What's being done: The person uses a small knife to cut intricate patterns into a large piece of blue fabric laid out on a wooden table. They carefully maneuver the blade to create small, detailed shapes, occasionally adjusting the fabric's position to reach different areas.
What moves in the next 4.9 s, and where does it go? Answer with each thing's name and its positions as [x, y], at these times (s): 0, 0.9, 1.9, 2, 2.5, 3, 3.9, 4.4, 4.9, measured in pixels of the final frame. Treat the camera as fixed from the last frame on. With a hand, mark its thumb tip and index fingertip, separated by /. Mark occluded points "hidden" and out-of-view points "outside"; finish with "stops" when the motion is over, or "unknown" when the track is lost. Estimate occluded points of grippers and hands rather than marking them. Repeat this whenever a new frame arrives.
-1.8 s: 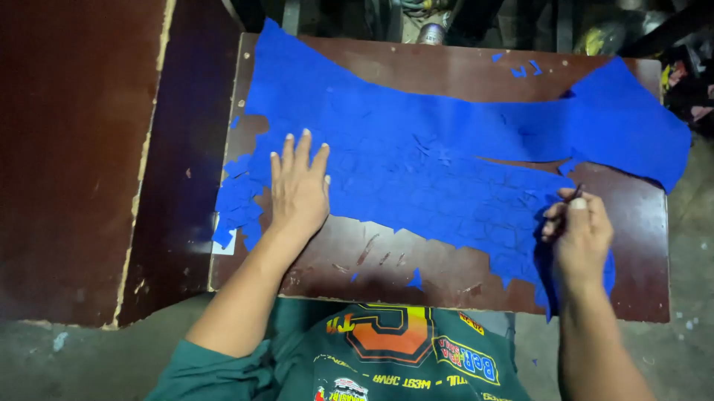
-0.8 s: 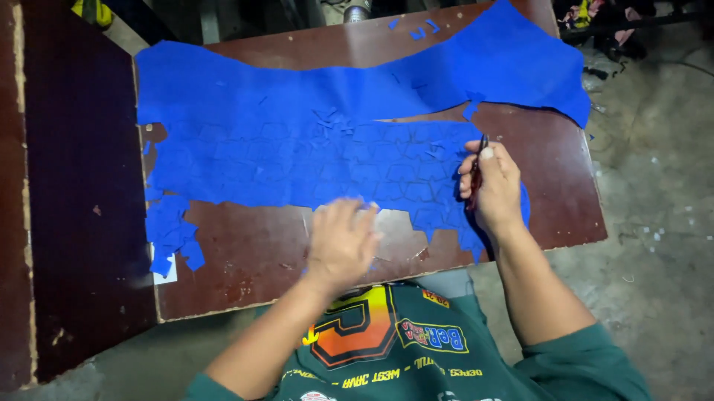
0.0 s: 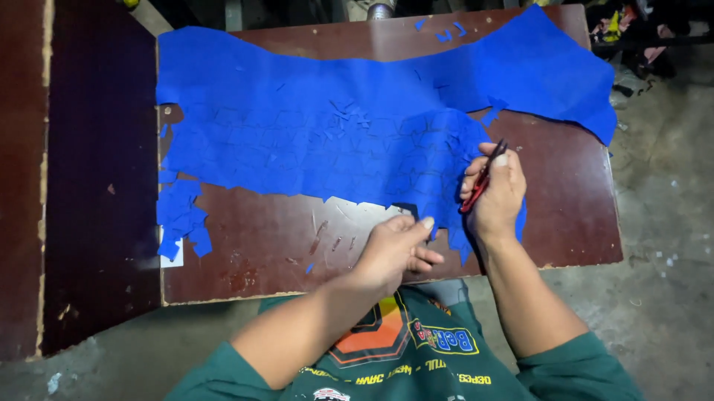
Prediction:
large blue fabric sheet: [350, 125] [359, 98] [359, 99] [359, 98] [360, 99] [364, 99] [360, 101] [361, 100] [371, 104]
red-handled thread snips: [483, 178] [454, 204] [454, 198] [453, 198] [456, 193] [458, 194] [458, 202] [482, 187] [422, 222]
left hand: [430, 217]/[424, 223] [438, 179]/[431, 177] [437, 184]/[430, 185] [438, 184]/[431, 184] [442, 187]/[435, 190] [446, 191]/[436, 197] [440, 193]/[434, 197] [433, 187]/[429, 196] [396, 203]/[399, 204]
right hand: [501, 154]/[483, 147] [457, 200]/[439, 200] [453, 197]/[438, 200] [453, 197]/[437, 201] [455, 196]/[441, 198] [457, 194]/[441, 204] [461, 199]/[440, 214] [488, 181]/[470, 177] [425, 221]/[410, 228]

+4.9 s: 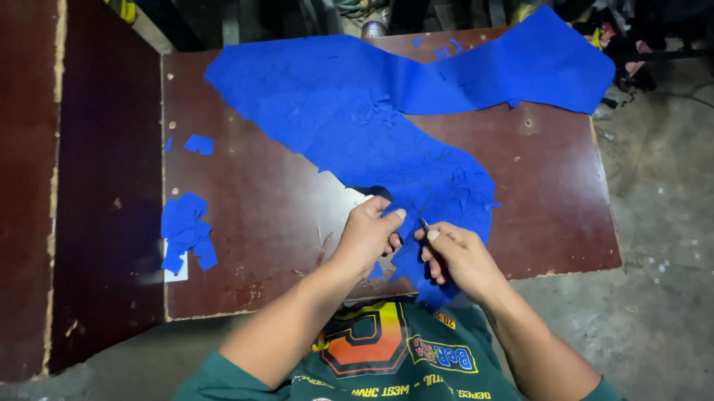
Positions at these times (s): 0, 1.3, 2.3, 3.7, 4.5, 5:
large blue fabric sheet: [377, 118] [364, 114] stops
red-handled thread snips: [427, 232] [386, 234] [385, 223] stops
left hand: [402, 214]/[404, 215] [371, 225]/[371, 226] [369, 218]/[370, 217] [367, 222]/[366, 229] [369, 229]/[369, 236] [372, 229]/[371, 236]
right hand: [431, 231]/[415, 238] [386, 234]/[380, 252] [386, 223]/[377, 234] [388, 226]/[381, 238] stops

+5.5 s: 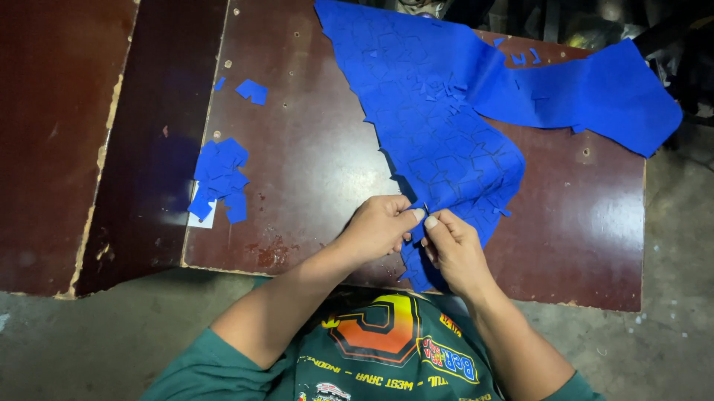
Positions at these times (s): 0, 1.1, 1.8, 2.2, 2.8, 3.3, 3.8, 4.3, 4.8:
large blue fabric sheet: [444, 96] [437, 100] [436, 104] [453, 105] [441, 137] stops
red-handled thread snips: [427, 216] [426, 211] [421, 214] [446, 240] [494, 181] [434, 206] stops
small blue fabric cutout: hidden hidden hidden [418, 155] [421, 173] [416, 168] [414, 165] [413, 167] [427, 173]
left hand: [416, 214]/[416, 226] [401, 223]/[407, 227] [400, 230]/[406, 232] [419, 157]/[422, 154] [429, 178]/[429, 181] [420, 171]/[417, 167] [416, 167]/[411, 167] [418, 168]/[411, 167] [420, 169]/[418, 165]
right hand: [429, 221]/[423, 235] [425, 211]/[431, 232] [422, 214]/[428, 234] [449, 239]/[450, 252] [501, 175]/[487, 172] [442, 200]/[429, 189] stops

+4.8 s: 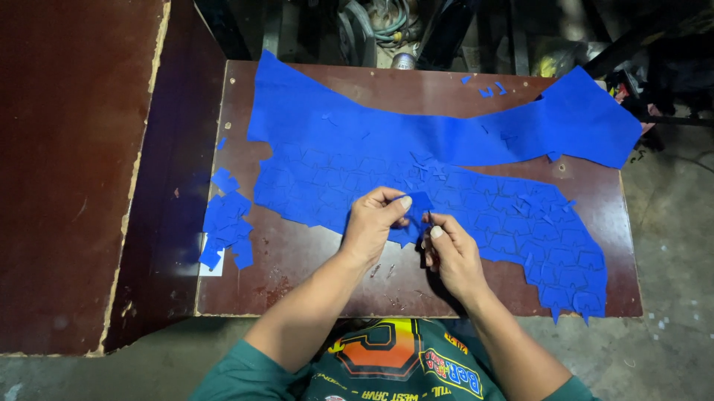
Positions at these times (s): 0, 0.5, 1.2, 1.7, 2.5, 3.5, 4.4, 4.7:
red-handled thread snips: [430, 229] [448, 224] [438, 228] [442, 231] [422, 219] [426, 215] stops
small blue fabric cutout: [416, 204] [432, 226] [422, 222] [414, 207] [409, 201] [415, 205] stops
left hand: [409, 200]/[407, 197] [421, 232]/[420, 219] [418, 216]/[414, 210] [410, 213]/[405, 199] [407, 197]/[402, 202] [414, 204]/[410, 215] [415, 209]/[409, 218] [416, 210]/[411, 218]
right hand: [435, 232]/[421, 222] [430, 232]/[433, 224] [423, 236]/[426, 226] [445, 224]/[429, 214] [427, 219]/[411, 214] stops

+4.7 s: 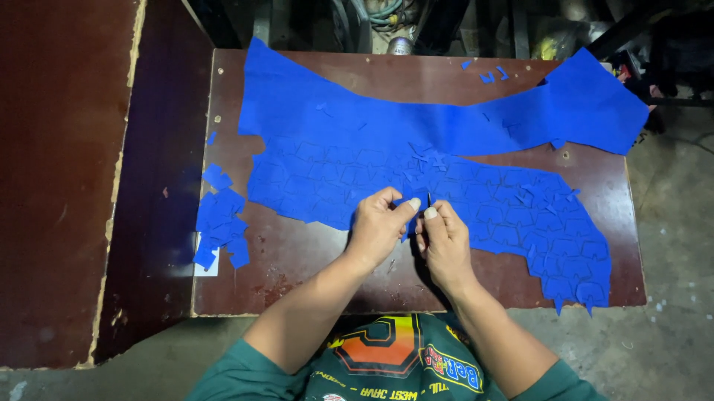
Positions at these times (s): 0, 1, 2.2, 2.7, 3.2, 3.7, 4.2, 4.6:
red-handled thread snips: [428, 208] [435, 222] [428, 222] [430, 221] [431, 221] [432, 220] [433, 222] [427, 230]
left hand: [416, 204]/[410, 212] [411, 214]/[406, 203] [409, 200]/[409, 202] [411, 206]/[413, 207] [411, 204]/[413, 209] [415, 215]/[417, 207] [408, 206]/[414, 201] [404, 198]/[407, 197]
right hand: [431, 209]/[418, 219] [439, 201]/[423, 200] [431, 226]/[417, 228] [432, 223]/[419, 228] [433, 225]/[421, 230] [434, 224]/[422, 230] [436, 224]/[421, 225] [432, 230]/[415, 233]

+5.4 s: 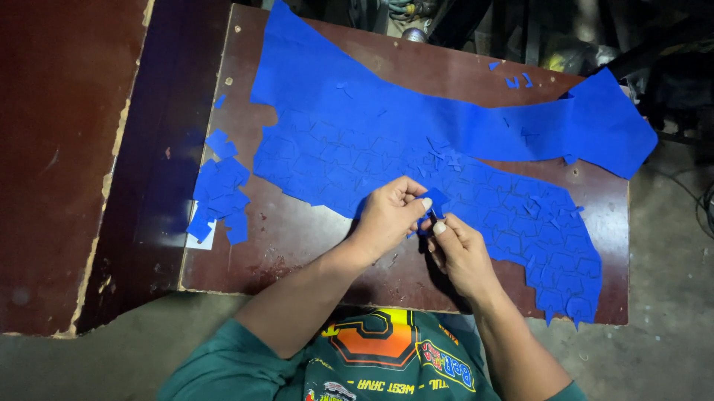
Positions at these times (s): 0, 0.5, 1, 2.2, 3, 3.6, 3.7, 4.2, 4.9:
red-handled thread snips: [435, 222] [435, 222] [434, 222] [441, 221] [441, 223] [442, 222] [442, 222] [444, 225] [453, 237]
left hand: [425, 202]/[427, 195] [424, 202]/[427, 197] [424, 201]/[428, 198] [427, 204]/[424, 200] [426, 210]/[424, 211] [427, 213]/[428, 214] [427, 214]/[429, 214] [425, 213]/[429, 213] [424, 202]/[427, 198]
right hand: [437, 223]/[424, 233] [437, 223]/[424, 231] [437, 223]/[423, 231] [444, 225]/[426, 226] [442, 225]/[430, 237] [442, 226]/[431, 235] [443, 226]/[431, 235] [445, 224]/[432, 234] [461, 220]/[440, 221]

